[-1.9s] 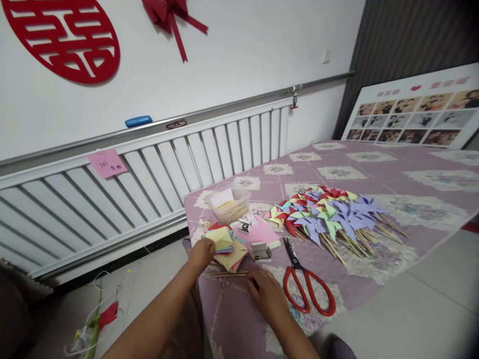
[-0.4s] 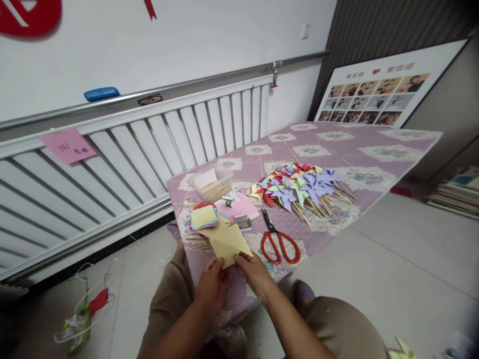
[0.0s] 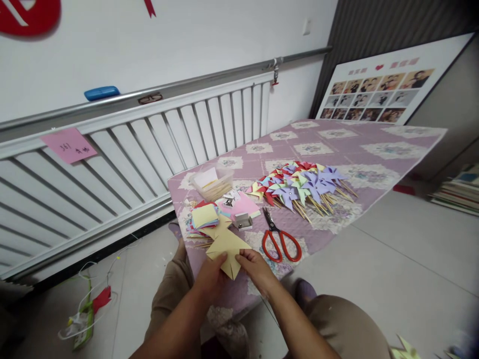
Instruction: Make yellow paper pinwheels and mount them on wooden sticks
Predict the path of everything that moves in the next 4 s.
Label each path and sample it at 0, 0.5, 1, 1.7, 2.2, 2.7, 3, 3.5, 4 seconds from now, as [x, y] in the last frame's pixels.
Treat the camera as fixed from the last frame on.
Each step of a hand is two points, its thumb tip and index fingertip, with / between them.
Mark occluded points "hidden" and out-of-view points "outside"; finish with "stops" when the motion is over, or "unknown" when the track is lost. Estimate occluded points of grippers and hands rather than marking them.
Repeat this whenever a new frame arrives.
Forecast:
right hand: [233, 253]/[232, 257] [233, 255]/[236, 252] [236, 251]/[235, 251] [240, 245]/[238, 250] [242, 244]/[238, 244] [240, 244]/[235, 243] [237, 248]/[233, 248] [238, 248]/[235, 250] [240, 245]/[235, 247]

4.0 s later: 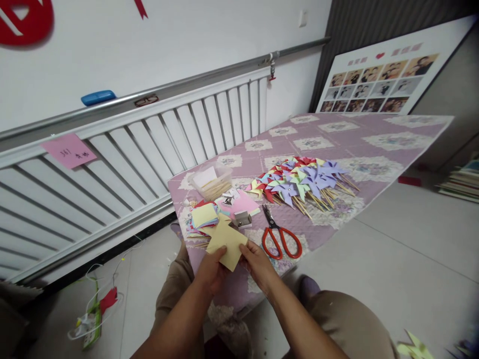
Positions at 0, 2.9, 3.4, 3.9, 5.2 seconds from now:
yellow paper square with diagonal slits: [227, 244] [205, 255] stops
red-handled scissors: [276, 232] [210, 344] [212, 335] [213, 327] [214, 322]
left hand: [227, 245]/[226, 239] [203, 257]/[205, 253] [203, 259]/[207, 257] stops
right hand: [238, 244]/[235, 246] [209, 346]/[210, 339] unknown

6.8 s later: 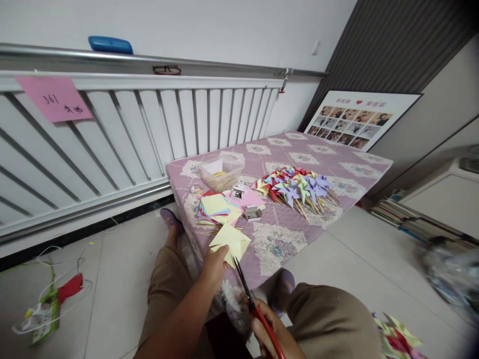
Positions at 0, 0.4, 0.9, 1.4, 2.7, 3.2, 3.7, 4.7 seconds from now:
yellow paper square with diagonal slits: [230, 243] [239, 273] [246, 273] [247, 270] [219, 244] [223, 248] stops
red-handled scissors: [254, 309] [285, 289] [275, 285] [275, 286] hidden [245, 314] stops
left hand: [232, 245]/[229, 241] [235, 273]/[232, 277] [231, 263]/[238, 267] [250, 283]/[246, 275] [222, 253]/[218, 247] [226, 257]/[222, 251] [226, 257]/[224, 251] [228, 258]/[226, 252]
right hand: [252, 320]/[243, 304] [279, 286]/[273, 271] [256, 278]/[257, 276] [256, 276]/[260, 275] unknown

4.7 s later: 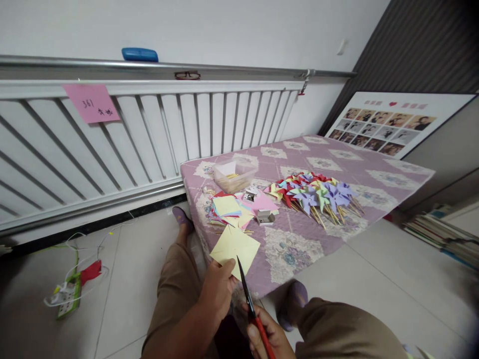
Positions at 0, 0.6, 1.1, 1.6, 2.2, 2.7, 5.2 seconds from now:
yellow paper square with diagonal slits: [235, 250] [236, 250] [240, 264] [253, 283] [254, 279] [261, 270] [245, 247]
red-handled scissors: [255, 319] [279, 310] [299, 302] [284, 289] [282, 290] hidden [266, 317]
left hand: [239, 259]/[237, 254] [239, 259]/[235, 253] [235, 273]/[236, 261] [244, 288]/[249, 284] [247, 276]/[249, 276] [240, 263]/[249, 264] [247, 251]/[244, 243]

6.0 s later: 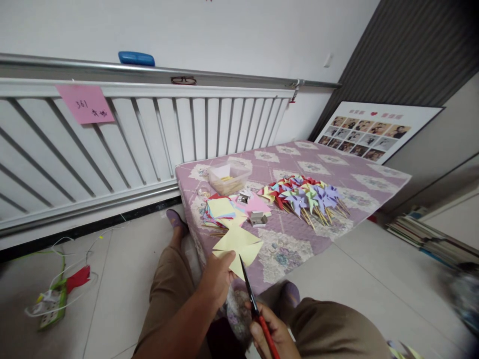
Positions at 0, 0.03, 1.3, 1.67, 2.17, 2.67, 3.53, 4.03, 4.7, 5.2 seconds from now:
yellow paper square with diagonal slits: [238, 247] [238, 247] [230, 251] [250, 253] [258, 253] [271, 244] [266, 240] stops
red-handled scissors: [258, 316] [258, 316] [297, 267] [292, 236] stops
left hand: [240, 249]/[237, 242] [240, 249]/[237, 242] [230, 254]/[227, 249] [251, 258]/[246, 250] [257, 254]/[256, 258] [269, 241]/[266, 245] [263, 234]/[260, 234] [261, 235]/[260, 234] [267, 237]/[261, 235] [271, 239]/[264, 235]
right hand: [249, 319]/[242, 311] [250, 319]/[242, 312] [296, 272]/[295, 259] [294, 242]/[294, 234] [273, 247]/[270, 240] [282, 244]/[279, 237] [277, 256]/[275, 248] [273, 258]/[269, 250] [272, 256]/[271, 256] [272, 251]/[270, 255]

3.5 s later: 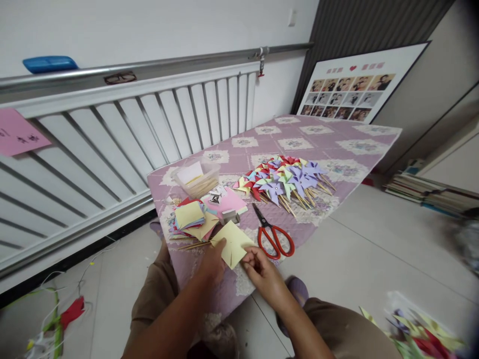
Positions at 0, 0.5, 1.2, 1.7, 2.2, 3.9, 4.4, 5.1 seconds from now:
yellow paper square with diagonal slits: [233, 243] [232, 244] [232, 243] [231, 243] [231, 242] [234, 246] [243, 255] [251, 243]
right hand: [243, 262]/[243, 252] [240, 264]/[237, 255] [240, 262]/[238, 263] [239, 257]/[237, 261] [238, 249]/[239, 257] [254, 239]/[253, 236] [242, 255]/[237, 251] [250, 243]/[247, 237]

